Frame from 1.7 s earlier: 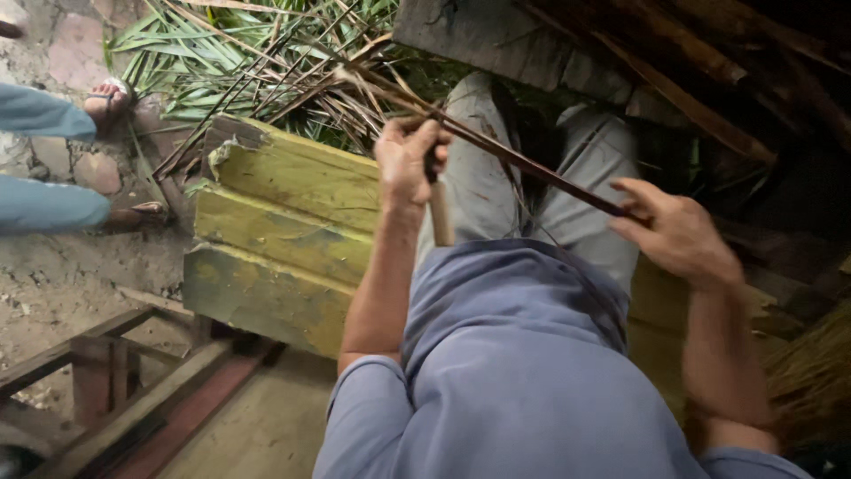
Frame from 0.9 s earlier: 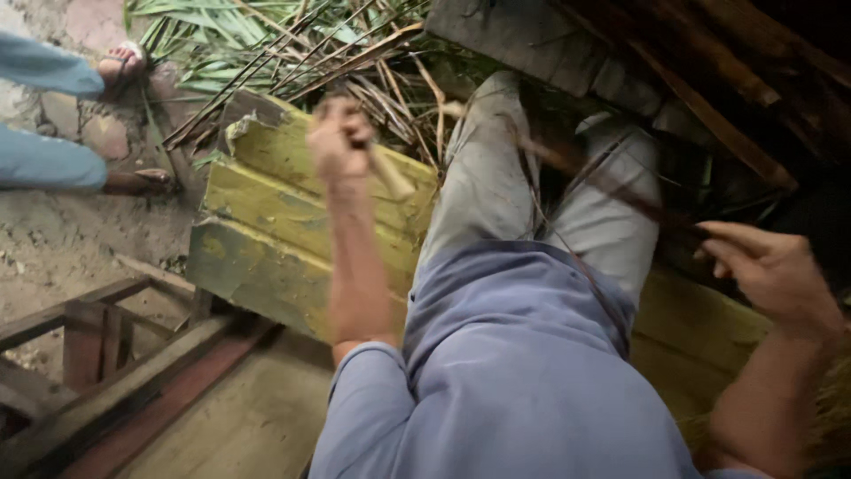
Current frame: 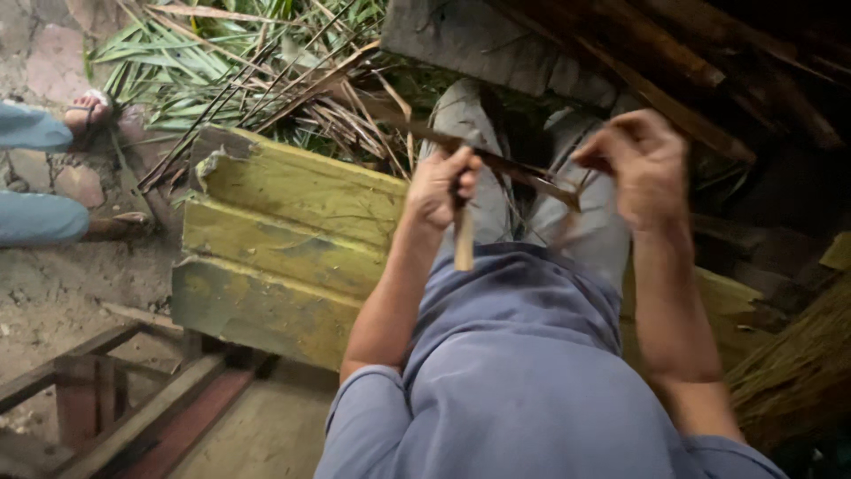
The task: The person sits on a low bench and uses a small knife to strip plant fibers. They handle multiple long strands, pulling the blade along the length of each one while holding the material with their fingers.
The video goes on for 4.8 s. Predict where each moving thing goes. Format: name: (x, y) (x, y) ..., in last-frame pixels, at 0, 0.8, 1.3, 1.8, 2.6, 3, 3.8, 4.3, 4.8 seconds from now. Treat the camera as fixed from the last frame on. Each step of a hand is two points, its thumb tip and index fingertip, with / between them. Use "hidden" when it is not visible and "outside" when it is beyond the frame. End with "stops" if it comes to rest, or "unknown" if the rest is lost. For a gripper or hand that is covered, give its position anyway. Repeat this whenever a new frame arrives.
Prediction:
small knife with wooden handle: (461, 216) (452, 221) (470, 195) (498, 244) (503, 231) (463, 206) (491, 246) (503, 252) (450, 208)
thin brown palm leaf rib: (539, 170) (527, 161) (520, 155) (511, 125) (505, 127) (507, 157) (515, 134) (503, 132) (505, 170)
long dried brown leaf strip: (452, 144) (342, 105) stops
left hand: (470, 147)/(468, 152) (471, 164)/(469, 148) (481, 132)/(485, 118) (537, 194)/(544, 172) (534, 177)/(536, 159) (478, 144)/(477, 127) (524, 195)/(529, 170) (541, 204)/(547, 187) (468, 141)/(467, 119)
right hand: (586, 139)/(597, 134) (580, 188)/(580, 169) (564, 201)/(561, 195) (567, 196)/(564, 193) (565, 203)/(562, 199) (577, 230)/(574, 223) (569, 209)/(562, 207) (561, 206)/(556, 205) (574, 238)/(569, 233)

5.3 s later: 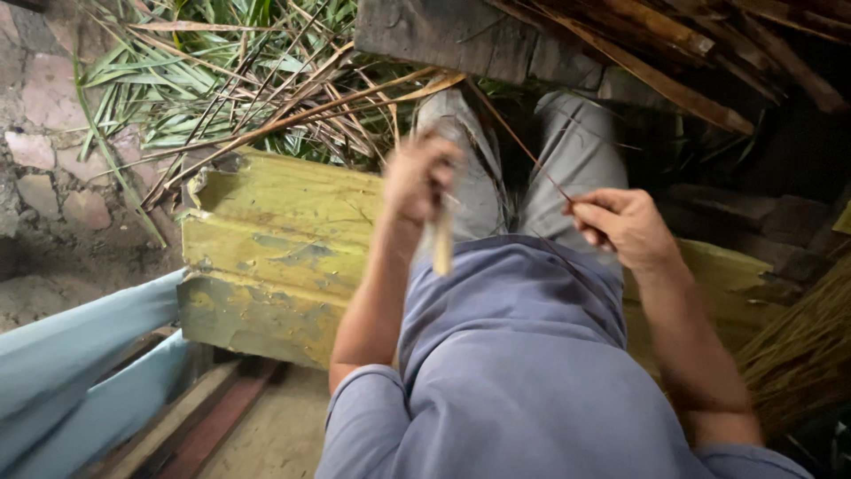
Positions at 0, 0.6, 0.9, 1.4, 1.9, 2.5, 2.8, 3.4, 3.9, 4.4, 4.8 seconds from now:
small knife with wooden handle: (440, 216) (464, 217) (433, 196) (460, 211) (452, 205) (362, 177) (393, 205) (462, 225) (384, 185) (432, 212) (477, 238)
thin brown palm leaf rib: (505, 126) (490, 148) (498, 166) (491, 159) (481, 150) (487, 174) (496, 152) (490, 165) (495, 179) (506, 130) (478, 133)
left hand: (461, 136)/(453, 140) (484, 156)/(479, 135) (440, 127)/(434, 112) (469, 144)/(459, 131) (456, 140)/(456, 123) (335, 103)/(340, 95) (377, 160)/(389, 153) (471, 157)/(471, 144) (364, 117)/(363, 106) (300, 159)/(276, 136) (500, 178)/(506, 153)
right hand: (576, 209)/(570, 205) (562, 217)/(557, 214) (604, 249)/(597, 242) (572, 230)/(568, 220) (571, 231)/(565, 225) (595, 244)/(586, 240) (566, 217)/(566, 208) (548, 211)/(544, 200) (600, 242)/(595, 236) (579, 193)/(573, 191) (533, 181)/(533, 180)

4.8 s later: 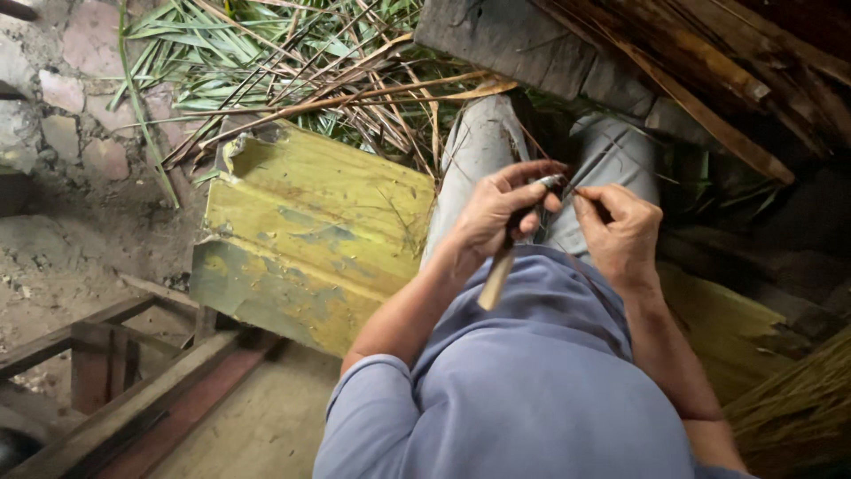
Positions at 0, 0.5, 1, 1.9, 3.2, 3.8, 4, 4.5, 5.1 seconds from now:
small knife with wooden handle: (512, 242) (477, 205) (428, 167) (492, 217) (485, 208) (395, 165) (483, 235) (515, 236) (424, 180)
thin brown palm leaf rib: (529, 140) (529, 162) (544, 187) (541, 165) (541, 164) (709, 262) (644, 237) (566, 187) (701, 277)
left hand: (546, 187)/(554, 164) (483, 134)/(482, 115) (420, 95)/(421, 81) (515, 147)/(516, 124) (499, 135)/(499, 120) (367, 103)/(367, 87) (516, 167)/(521, 136) (545, 171)/(556, 157) (423, 111)/(418, 95)
right hand: (575, 196)/(575, 194) (589, 227)/(586, 224) (630, 256)/(624, 251) (601, 231)/(601, 221) (605, 229)/(602, 228) (722, 264)/(714, 261) (654, 237)/(646, 236) (624, 247)/(616, 243) (716, 282)/(708, 272)

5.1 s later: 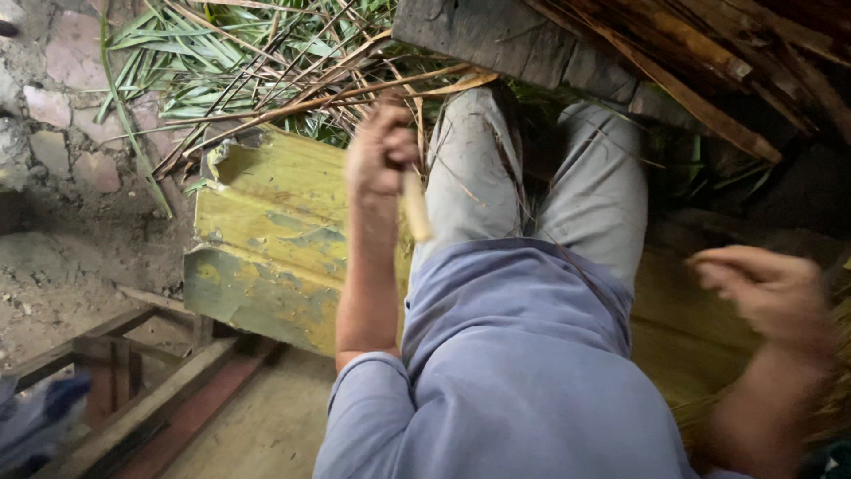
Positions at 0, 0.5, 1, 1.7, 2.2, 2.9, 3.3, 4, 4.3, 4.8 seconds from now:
small knife with wooden handle: (408, 177) (424, 202) (492, 215) (486, 227) (500, 232) (460, 217) (506, 238) (442, 201) (515, 243) (440, 187)
thin brown palm leaf rib: (691, 261) (641, 213) (586, 162) (525, 153) (528, 151) (534, 148) (530, 149) (528, 139) (533, 152) (545, 139)
left hand: (402, 107)/(397, 92) (413, 126)/(419, 106) (512, 148)/(517, 127) (512, 164)/(518, 147) (531, 177)/(535, 156) (472, 138)/(474, 136) (539, 178)/(542, 158) (449, 122)/(445, 114) (546, 184)/(547, 166) (441, 112)/(434, 97)
right hand: (706, 266)/(698, 256) outside (653, 186)/(652, 182) (583, 210)/(579, 202) (576, 212)/(570, 207) (586, 218)/(585, 207) (574, 206)/(575, 200) (587, 215)/(589, 205) (578, 208)/(577, 201) (607, 227)/(602, 220)

